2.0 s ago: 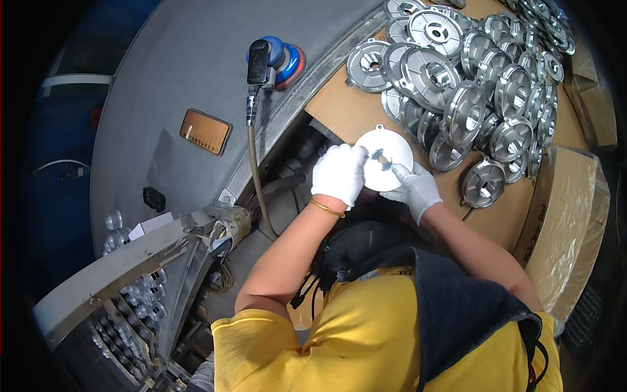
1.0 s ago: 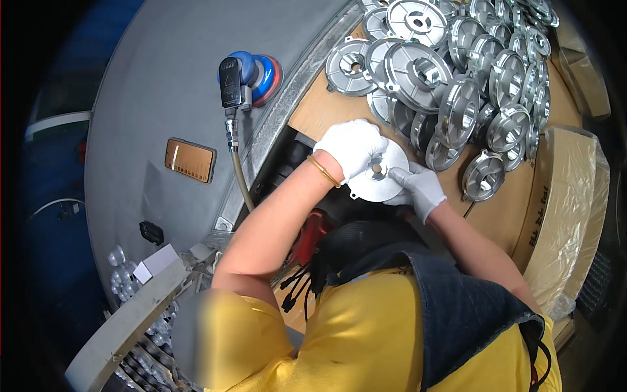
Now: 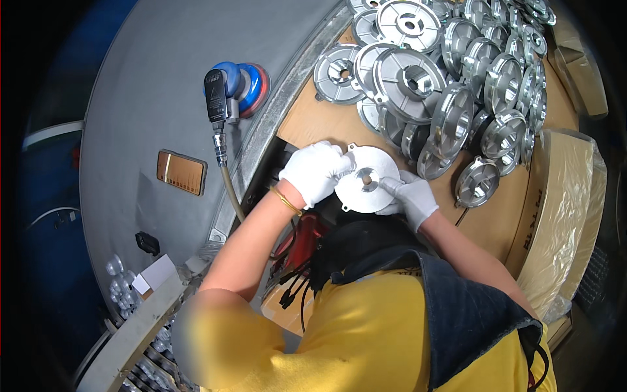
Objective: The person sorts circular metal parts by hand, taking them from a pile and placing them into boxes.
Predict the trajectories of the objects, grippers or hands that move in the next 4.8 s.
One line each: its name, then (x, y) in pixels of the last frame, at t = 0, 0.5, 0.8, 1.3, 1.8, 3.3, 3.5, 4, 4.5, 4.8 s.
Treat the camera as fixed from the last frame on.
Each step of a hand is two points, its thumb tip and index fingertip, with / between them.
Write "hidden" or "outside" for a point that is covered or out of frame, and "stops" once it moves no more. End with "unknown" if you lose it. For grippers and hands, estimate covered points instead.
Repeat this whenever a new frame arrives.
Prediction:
small gray sandpaper piece: hidden (339, 160) hidden hidden hidden hidden (346, 180) hidden hidden hidden
left hand: (340, 170)/(347, 166) (344, 164)/(343, 163) (346, 190)/(346, 189) (341, 179)/(339, 179) (353, 197)/(349, 198) (353, 203)/(351, 206) (350, 193)/(346, 196) (350, 199)/(346, 198) (363, 171)/(372, 165) (355, 169)/(365, 168)

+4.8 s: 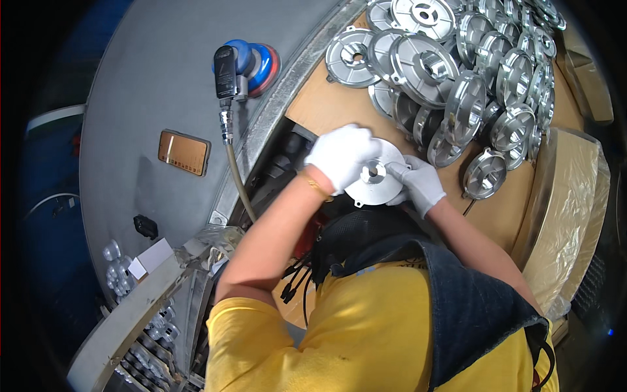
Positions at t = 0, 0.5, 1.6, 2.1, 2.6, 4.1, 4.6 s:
left hand: (364, 154)/(375, 153) (367, 154)/(374, 152) (361, 194)/(361, 194) (348, 175)/(344, 178) (355, 182)/(350, 182) (349, 175)/(347, 179) (384, 202)/(379, 201)

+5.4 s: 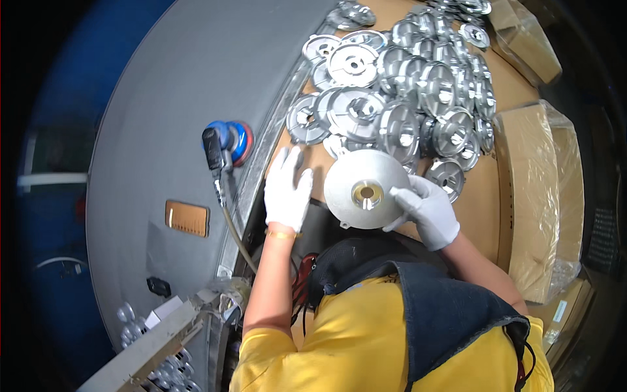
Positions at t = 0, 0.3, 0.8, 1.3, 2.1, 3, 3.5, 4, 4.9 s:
round metal cover plate: (366, 190) (380, 178) (437, 208) (543, 220) (512, 214) (523, 215) (530, 215) stops
round metal cover plate: (444, 180) (444, 180) (444, 180) (444, 180) (444, 180) (486, 197) (580, 203) (521, 252) hidden
round metal cover plate: (398, 131) (398, 131) (398, 131) (398, 131) (398, 131) (398, 131) (398, 131) (425, 121) (530, 206)
left hand: (309, 173)/(297, 150) (350, 194)/(358, 180) (384, 209)/(396, 177) (449, 238)/(440, 215) (453, 240)/(452, 223) (464, 205)/(465, 200) (439, 172)/(453, 145) (425, 145)/(445, 129) (521, 193)/(509, 168)
right hand: (393, 194)/(386, 184) (421, 172)/(398, 169) (501, 153)/(442, 132) (537, 220)/(543, 178) (515, 206)/(512, 192) (536, 232)/(540, 215) (588, 202)/(585, 187) (521, 243)/(516, 234) (541, 220)/(534, 197)

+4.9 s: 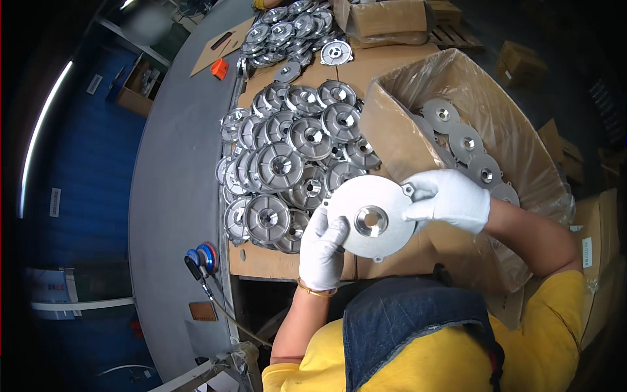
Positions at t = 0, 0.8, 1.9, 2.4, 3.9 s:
round metal cover plate: (371, 218) (439, 117) (443, 113) stops
round metal cover plate: (266, 219) (265, 219) (389, 162) (470, 144) (471, 144)
left hand: (341, 217)/(342, 193) (283, 230)/(281, 214) (303, 218)/(278, 198) (257, 232)/(241, 223) (294, 247)/(277, 221)
right hand: (408, 217)/(395, 195) (455, 119)/(455, 113) (417, 146)/(406, 138) (482, 145)/(481, 144) (499, 140)/(496, 127)

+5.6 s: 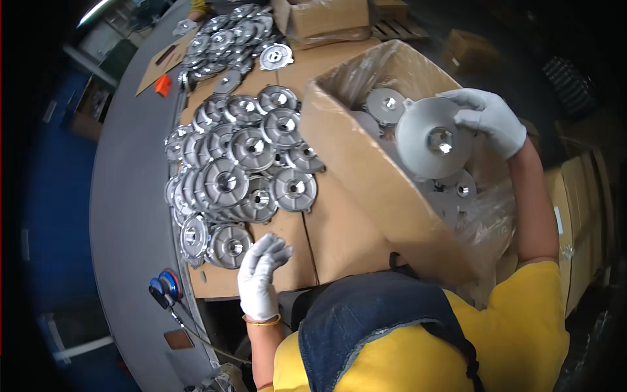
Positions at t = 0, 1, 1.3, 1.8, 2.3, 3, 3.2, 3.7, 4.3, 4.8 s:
round metal cover plate: (435, 138) (447, 161) (446, 162) (446, 161) (447, 159) (447, 159) hidden hidden hidden hidden
round metal cover plate: (225, 183) (227, 180) (232, 201) (286, 198) (414, 109) (393, 104) (392, 103) (389, 101) (389, 101) hidden
round metal cover plate: (212, 186) (212, 186) (212, 186) (212, 186) (217, 185) (215, 205) (226, 209) (321, 153) (425, 121) (299, 235)
left hand: (268, 256)/(270, 238) (233, 197)/(235, 176) (239, 213)/(230, 200) (281, 227)/(285, 197) (218, 212)/(214, 186) (216, 226)/(209, 216) (219, 228)/(230, 211) (303, 212)/(291, 176) (279, 203)/(272, 184) (208, 276)/(195, 278)
right hand: (460, 120)/(440, 100) (452, 201)/(460, 167) (449, 197)/(458, 170) (357, 188)/(339, 154) (430, 107)/(428, 100) (373, 118)/(374, 106) (370, 98)/(371, 88) (339, 142)/(315, 113) (442, 104)/(428, 91) (306, 216)/(299, 191)

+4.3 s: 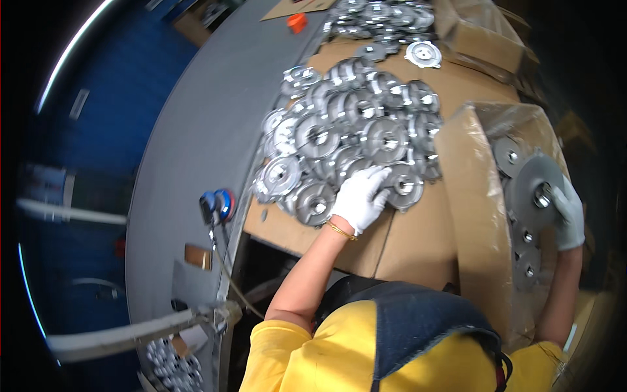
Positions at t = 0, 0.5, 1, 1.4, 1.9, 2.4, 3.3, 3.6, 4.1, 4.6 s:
round metal cover plate: (537, 194) (408, 235) (366, 241) (361, 246) (364, 243) stops
small gray sandpaper piece: (264, 215) (264, 215) (264, 217) (295, 227) (342, 241) hidden hidden hidden hidden hidden
left hand: (384, 191)/(387, 171) (264, 219)/(249, 214) (271, 213)/(257, 207) (277, 237)/(274, 234) (351, 244)/(351, 238) (354, 231)/(355, 226) (357, 235)/(356, 230) (358, 224)/(358, 219) stops
right hand: (555, 188)/(548, 169) (425, 222)/(420, 194) (376, 234)/(373, 221) (367, 237)/(368, 227) (372, 231)/(368, 220) (365, 223)/(362, 214) stops

